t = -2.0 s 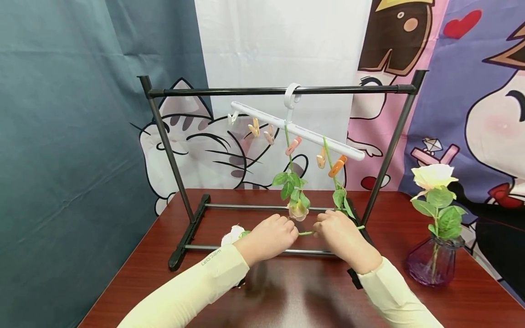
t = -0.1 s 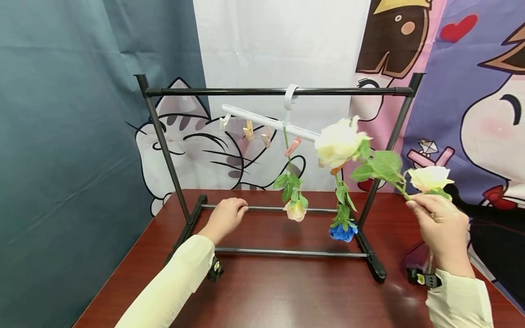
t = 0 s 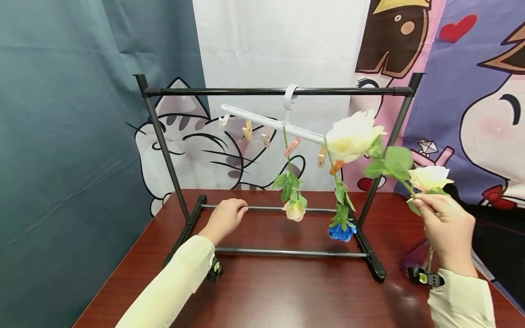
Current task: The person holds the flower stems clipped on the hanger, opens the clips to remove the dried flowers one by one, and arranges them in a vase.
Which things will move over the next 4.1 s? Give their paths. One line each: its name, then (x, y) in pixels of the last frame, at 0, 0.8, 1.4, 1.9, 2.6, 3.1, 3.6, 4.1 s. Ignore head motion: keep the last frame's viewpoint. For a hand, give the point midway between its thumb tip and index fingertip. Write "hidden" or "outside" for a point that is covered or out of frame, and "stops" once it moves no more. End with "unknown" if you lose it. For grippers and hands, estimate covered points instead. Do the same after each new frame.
white rose with leafy stem: (377, 155) (436, 150) (430, 165) (439, 169) (422, 175) (422, 178) stops
left hand: (247, 209) (251, 216) (257, 200) (271, 184) (277, 172) (282, 169) (291, 168) (295, 168)
right hand: (418, 199) (443, 198) (446, 217) (452, 222) (445, 233) stops

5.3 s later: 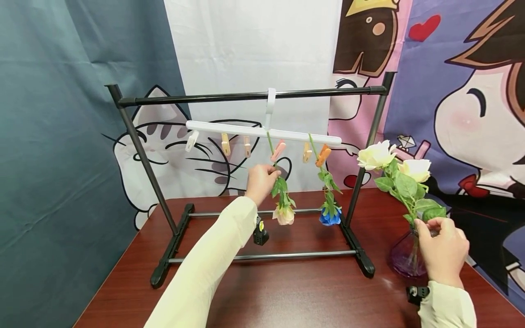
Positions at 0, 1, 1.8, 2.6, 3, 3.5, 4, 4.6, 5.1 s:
peach rose with leafy stem: (281, 190) (286, 194) (290, 197) (291, 194) (294, 196) (289, 207) (270, 211) (255, 224) (248, 235)
left hand: (280, 173) (282, 177) (284, 178) (286, 182) (289, 183) (288, 192) (272, 195) (266, 212) (264, 225)
right hand: (427, 224) (317, 176) (280, 157) (280, 149) (283, 150) (285, 149) (282, 158) (293, 176) (292, 197)

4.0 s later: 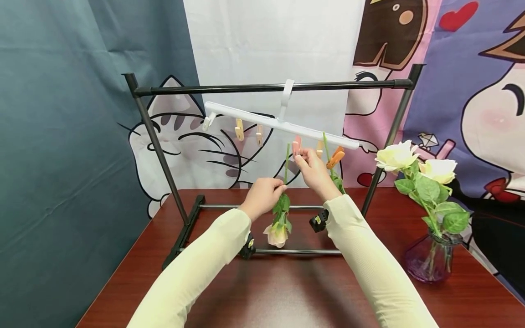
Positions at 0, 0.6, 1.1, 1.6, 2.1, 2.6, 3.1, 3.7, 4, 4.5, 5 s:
peach rose with leafy stem: (282, 208) (266, 220) (260, 230) (264, 236) (268, 242) (269, 244) (277, 238) (294, 238) (321, 223) (385, 189) (456, 179)
left hand: (285, 191) (278, 209) (276, 221) (282, 229) (287, 234) (290, 235) (291, 219) (280, 202) (277, 197) (277, 204) (274, 208)
right hand: (296, 153) (307, 173) (306, 195) (295, 223) (295, 230) (299, 233) (310, 231) (340, 232) (375, 228) (428, 215) (454, 209)

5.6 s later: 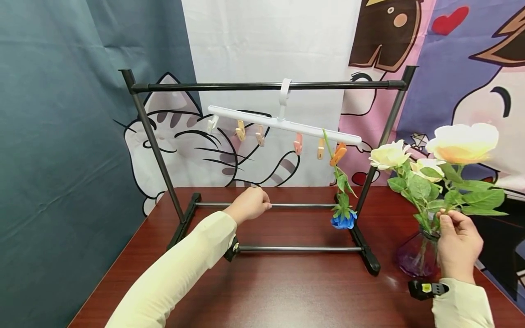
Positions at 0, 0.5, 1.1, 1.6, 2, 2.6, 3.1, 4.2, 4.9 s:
peach rose with leafy stem: (457, 180) (449, 182) (445, 182) (435, 183) (430, 185) (424, 193) (425, 196) stops
blue rose with leafy stem: (342, 192) (342, 192) (342, 192) (342, 192) (342, 192) (353, 195) (360, 197) (379, 211) (376, 220)
left hand: (270, 208) (279, 206) (303, 193) (319, 178) (326, 175) (334, 172) (339, 172) (345, 183) (343, 186)
right hand: (446, 212) (448, 218) (448, 224) (444, 225) (443, 227) (441, 227) (448, 228) (398, 179) (339, 164)

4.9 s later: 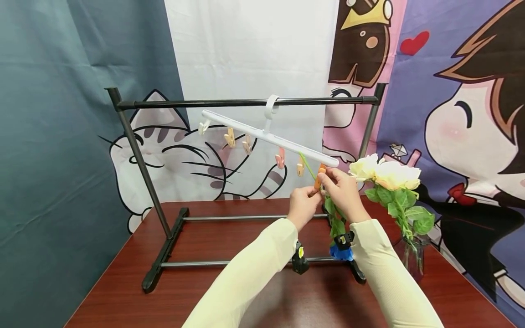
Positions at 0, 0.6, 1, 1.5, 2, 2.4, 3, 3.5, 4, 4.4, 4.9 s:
blue rose with leafy stem: (336, 220) (334, 221) (333, 221) (322, 221) (304, 226) (297, 223) (280, 234) (272, 242) (266, 245) (266, 248) (267, 252)
left hand: (325, 195) (324, 195) (322, 195) (318, 198) (303, 210) (297, 209) (295, 216) (290, 227) (289, 233) (290, 238) (289, 243)
right hand: (320, 173) (318, 174) (317, 175) (321, 173) (320, 175) (324, 173) (326, 184) (330, 194) (318, 212) (305, 239) (301, 243)

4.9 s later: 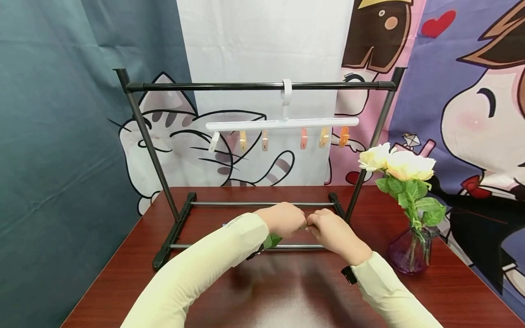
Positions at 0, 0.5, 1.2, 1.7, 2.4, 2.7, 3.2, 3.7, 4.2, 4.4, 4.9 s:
blue rose with leafy stem: (273, 240) (274, 243) (274, 250) (275, 252) (301, 221) (313, 209) (336, 201) (422, 162) (475, 158) (484, 159) (487, 170)
left hand: (295, 232) (294, 236) (298, 242) (303, 243) (311, 203) (305, 187) (292, 174) (330, 208) (371, 226) (377, 228) (394, 232)
right hand: (307, 232) (311, 238) (314, 243) (317, 244) (345, 231) (364, 226) (391, 227) (432, 209) (453, 210) (453, 211) (454, 219)

